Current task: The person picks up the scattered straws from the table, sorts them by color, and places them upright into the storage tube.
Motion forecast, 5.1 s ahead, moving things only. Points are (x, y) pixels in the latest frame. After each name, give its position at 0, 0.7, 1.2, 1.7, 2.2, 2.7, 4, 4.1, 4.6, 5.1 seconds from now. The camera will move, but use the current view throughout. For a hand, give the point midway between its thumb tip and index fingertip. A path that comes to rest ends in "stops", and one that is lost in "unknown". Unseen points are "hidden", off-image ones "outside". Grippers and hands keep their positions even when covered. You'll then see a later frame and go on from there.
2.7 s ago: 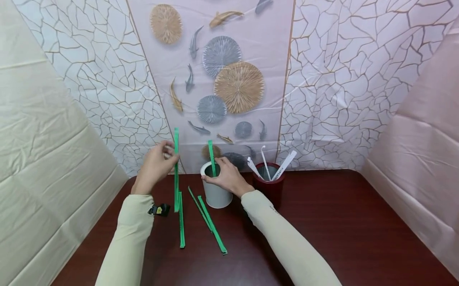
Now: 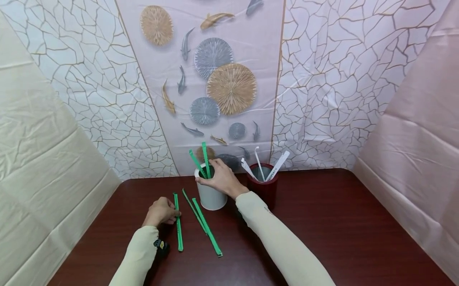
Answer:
green wrapped straw: (179, 222) (168, 191) (172, 134) (192, 151) (191, 161) (194, 168) stops
green wrapped straw: (195, 212) (195, 212) (195, 212) (195, 212) (195, 212) (195, 212) (194, 213) (194, 215) (183, 192) (174, 152)
left hand: (182, 211) (177, 178) (177, 129) (197, 148) (200, 167) (197, 167) (193, 201) (193, 201) (179, 174) (171, 142)

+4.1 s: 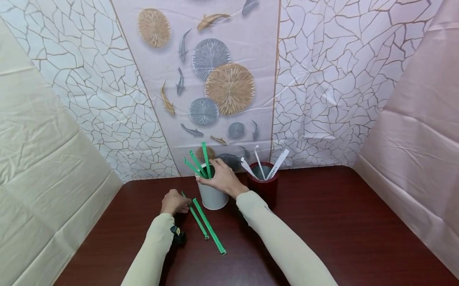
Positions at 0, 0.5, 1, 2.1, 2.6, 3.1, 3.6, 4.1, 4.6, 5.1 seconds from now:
green wrapped straw: (195, 215) (184, 192) (173, 152) (213, 163) stops
green wrapped straw: (209, 226) (209, 226) (209, 226) (209, 226) (209, 226) (209, 226) (204, 229) (190, 217) (169, 151) (193, 155)
left hand: (194, 201) (179, 175) (170, 143) (211, 157) (189, 180) (206, 214) (207, 217) (195, 203) (175, 149) (200, 155)

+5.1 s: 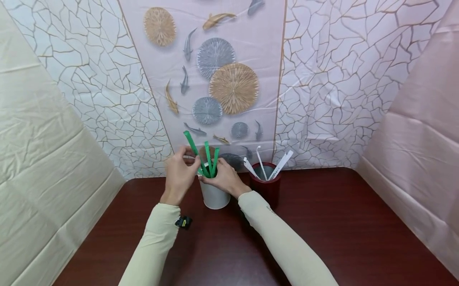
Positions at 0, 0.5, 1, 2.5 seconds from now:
green wrapped straw: (196, 154) (203, 163) (199, 166) (197, 167)
left hand: (203, 154) (210, 166) (212, 171) (199, 172)

